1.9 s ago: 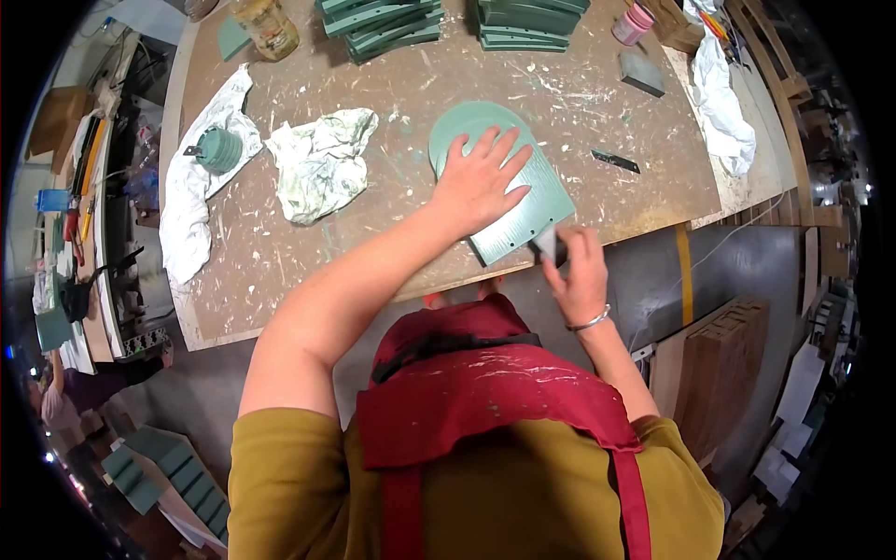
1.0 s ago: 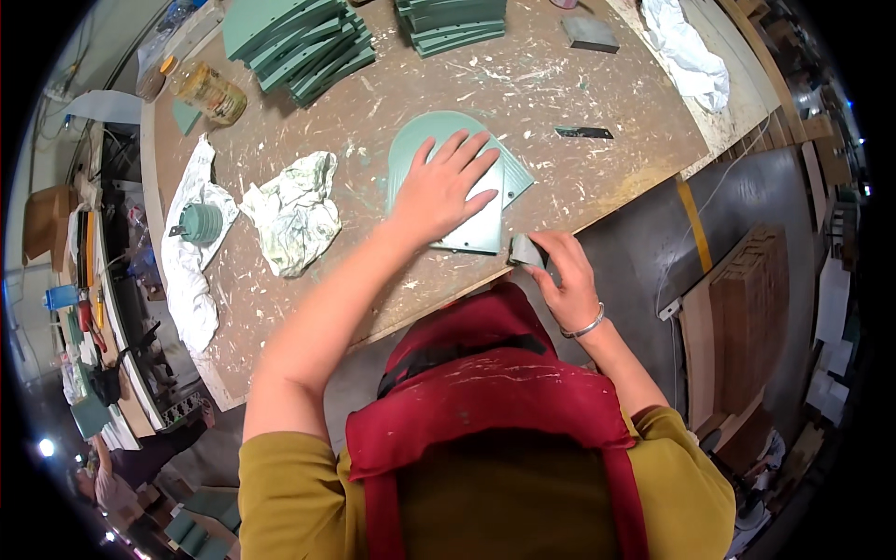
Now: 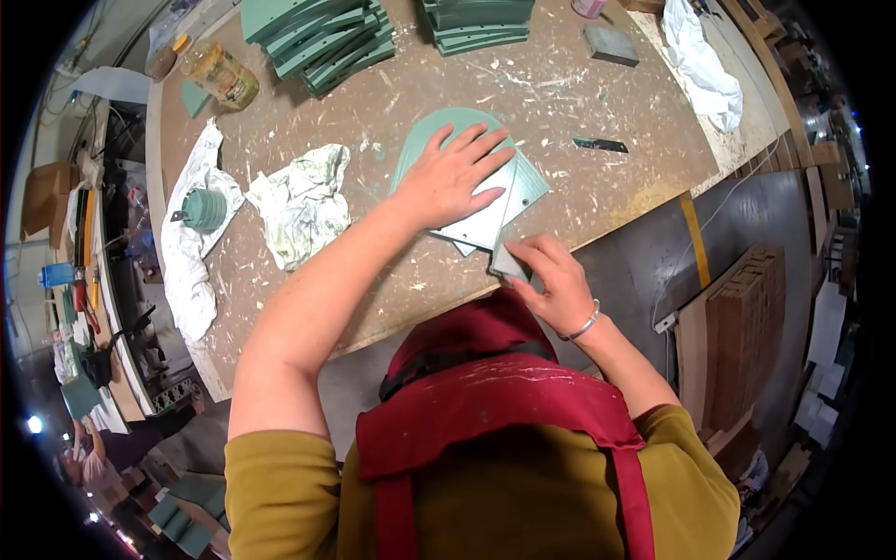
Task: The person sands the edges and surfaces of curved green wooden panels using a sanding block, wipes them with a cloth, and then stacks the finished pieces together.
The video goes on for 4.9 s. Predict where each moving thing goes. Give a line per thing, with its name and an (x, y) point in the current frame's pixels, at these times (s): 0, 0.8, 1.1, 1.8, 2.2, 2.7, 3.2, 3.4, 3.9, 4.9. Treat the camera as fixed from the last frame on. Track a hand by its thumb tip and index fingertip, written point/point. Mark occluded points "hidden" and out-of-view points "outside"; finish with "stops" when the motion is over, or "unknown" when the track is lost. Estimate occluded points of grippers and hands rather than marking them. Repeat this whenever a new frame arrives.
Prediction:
small gray-green sanding block: (510, 262) (518, 273) (547, 233) (531, 148) (524, 155) (494, 104) (463, 105) (458, 99) (441, 116) (462, 112)
right hand: (517, 280)/(514, 246) (524, 291)/(516, 258) (554, 249)/(556, 213) (543, 162)/(531, 135) (542, 163)/(525, 138) (514, 109)/(491, 88) (481, 98)/(452, 96) (474, 96)/(443, 98) (454, 104)/(429, 110) (479, 108)/(449, 105)

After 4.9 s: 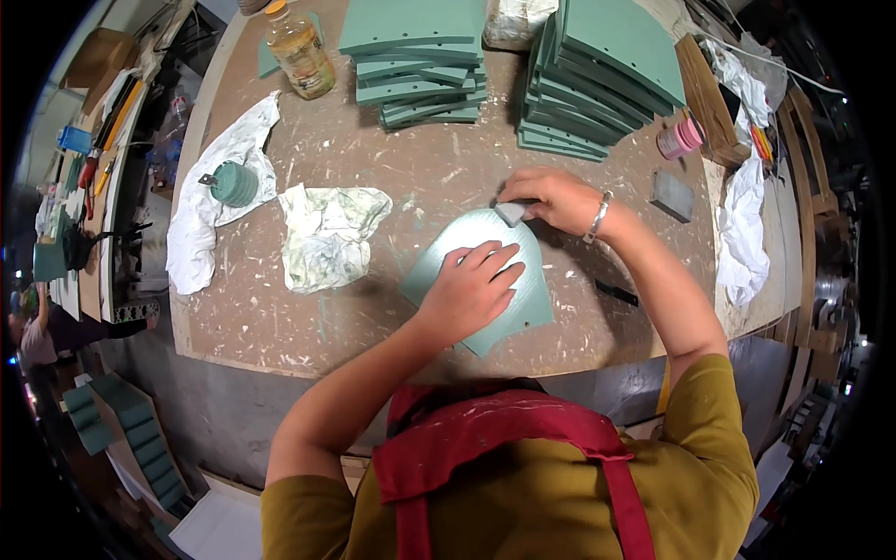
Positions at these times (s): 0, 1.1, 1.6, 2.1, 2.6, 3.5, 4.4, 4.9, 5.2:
green arched wooden panel: (469, 279) (482, 275) (490, 277) (489, 277) (492, 277) (491, 271) (478, 269) (482, 273) (491, 265)
small gray-green sanding block: (511, 213) (553, 320) (539, 346) (424, 307) (419, 304) (416, 299) (513, 272) (513, 271) (524, 263)
stained white wiping cloth: (332, 235) (332, 235) (332, 235) (513, 231) (541, 233) (511, 190) (443, 218) (396, 233) (441, 276)
left hand: (506, 296)/(521, 269) (510, 276)/(522, 247) (432, 227)/(434, 185) (529, 232)/(539, 206) (557, 260)/(566, 245) (527, 195)/(536, 187) (456, 237)/(464, 205) (399, 249)/(411, 216) (450, 313)/(465, 282)
right hand: (528, 216)/(503, 202) (554, 335)/(561, 306) (537, 365)/(549, 335) (419, 320)/(425, 288) (413, 320)/(421, 287) (408, 312)/(418, 282) (533, 274)/(525, 252) (532, 275)/(522, 253) (544, 263)/(531, 245)

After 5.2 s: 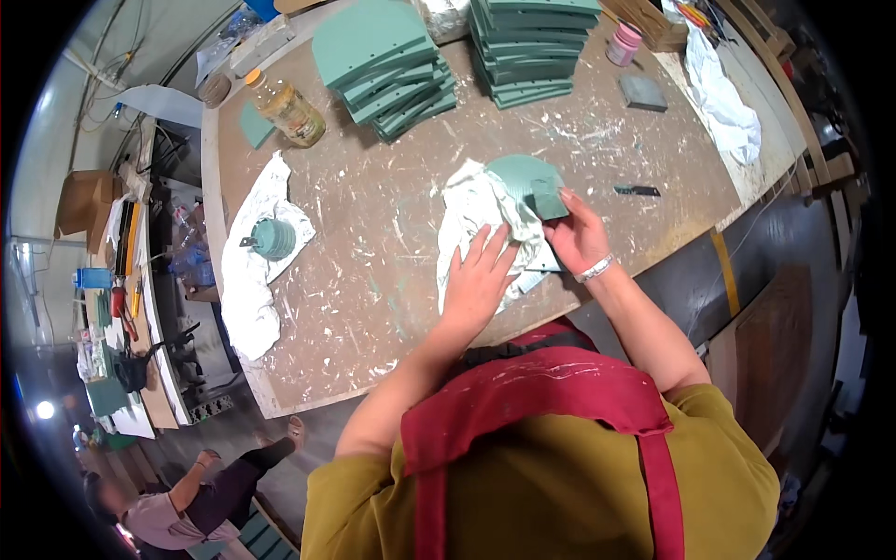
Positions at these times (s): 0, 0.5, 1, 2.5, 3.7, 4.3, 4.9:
green arched wooden panel: (522, 210) (522, 215) (523, 220) (529, 234) (362, 34) stops
small gray-green sanding block: (549, 199) (525, 166) (578, 151) (647, 176) (623, 200) (605, 206) (606, 233)
stained white wiping cloth: (486, 235) (513, 219) (449, 236) (805, 357) stops
left hand: (507, 269)/(508, 236) (525, 287)/(534, 250) (491, 248)/(454, 216) (530, 300)/(538, 288) (311, 61)/(300, 71) (416, 249)/(398, 216) (491, 242)/(472, 205)
right hand: (564, 191)/(548, 182) (540, 159)/(523, 153) (594, 151)/(581, 146) (664, 178)/(645, 170) (639, 196)/(626, 186) (620, 201)/(606, 193) (616, 230)/(607, 223)

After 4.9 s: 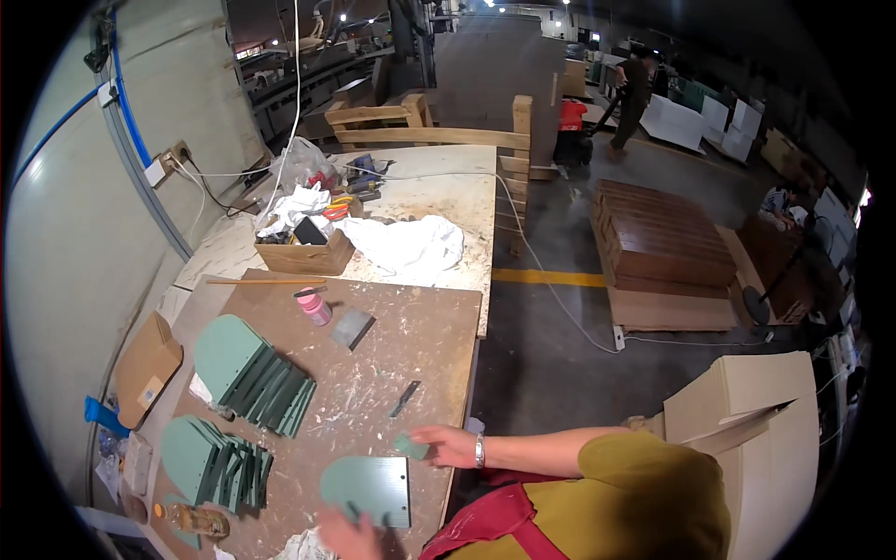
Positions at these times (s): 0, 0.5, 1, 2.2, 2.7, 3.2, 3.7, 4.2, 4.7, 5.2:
green arched wooden panel: (367, 490) (378, 491) (376, 491) (375, 492) (376, 493) (376, 496) (373, 495) (376, 500) (387, 491) (387, 483)
small gray-green sanding block: (412, 445) (413, 447) (403, 438) (398, 443) (400, 446) (397, 449) (396, 446) (397, 453) (363, 467) (396, 541)
left hand: (367, 515)/(336, 505) (413, 515)/(384, 489) (428, 498)/(406, 471) (429, 490)/(411, 465) (428, 491)/(421, 471) (425, 492)/(424, 475) (424, 487)/(425, 475) (425, 495)/(412, 468) (436, 497)/(423, 476) (433, 491)/(418, 470)
right hand: (413, 438)/(407, 438) (420, 438)/(413, 439) (410, 429)/(406, 430) (404, 433)/(396, 432) (403, 435)/(395, 435) (400, 438)/(393, 439) (400, 436)/(392, 435) (401, 442)/(394, 445) (368, 465)/(354, 464) (403, 529)/(392, 541)

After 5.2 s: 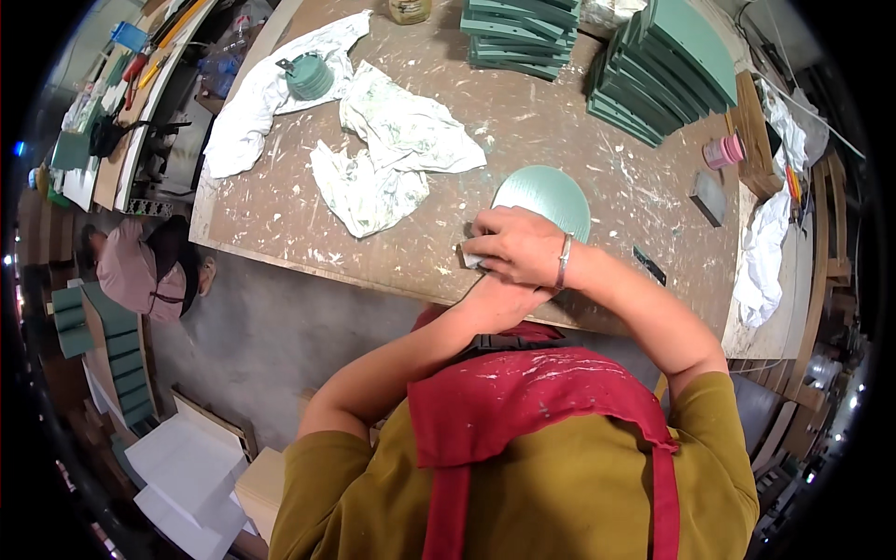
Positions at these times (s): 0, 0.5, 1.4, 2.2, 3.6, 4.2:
small gray-green sanding block: (470, 255) (469, 247) (478, 234) (495, 184) (526, 172) (581, 192)
left hand: (535, 296)/(563, 279) (547, 291)/(572, 271) (551, 296)/(576, 263) (556, 297)/(579, 261) (526, 277)/(543, 236) (522, 281)/(542, 236)
right hand: (489, 265)/(469, 250) (488, 258)/(479, 253) (495, 241)/(483, 233) (507, 208)/(494, 194) (530, 181)/(533, 170) (579, 194)/(589, 189)

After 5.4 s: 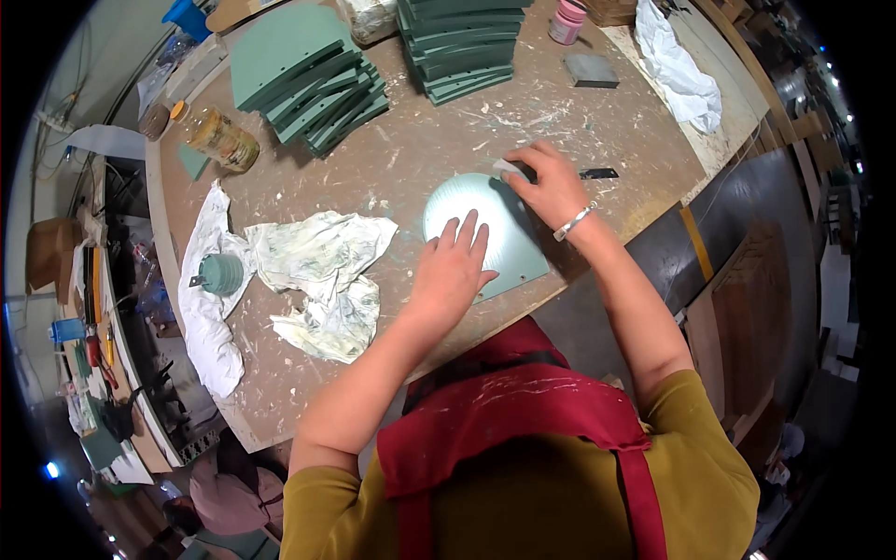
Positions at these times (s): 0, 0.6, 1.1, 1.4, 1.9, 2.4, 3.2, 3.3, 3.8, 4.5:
green arched wooden panel: (484, 235) (479, 236) (488, 277) (487, 276) (489, 279) (487, 280) (491, 275) (492, 275) (489, 277) (489, 267)
small gray-green sanding block: (510, 171) (520, 181) (540, 153) (496, 207) (428, 278) (428, 300) (430, 244) (439, 255) (441, 295) (452, 147)
left hand: (488, 272)/(480, 227) (463, 262)/(453, 235) (525, 309)/(526, 276) (529, 311)/(528, 272) (540, 317)/(535, 269) (538, 313)/(534, 267) (529, 312)/(533, 267) (528, 313)/(536, 266) (521, 307)/(532, 267) (524, 297)/(513, 256)
right hand: (509, 175)/(511, 159) (525, 189)/(515, 173) (552, 144)/(532, 139) (507, 208)/(489, 196) (443, 277)/(432, 278) (448, 289)/(441, 292) (441, 241)/(419, 239) (451, 247)/(430, 249) (454, 289)/(441, 287) (463, 153)/(445, 138)

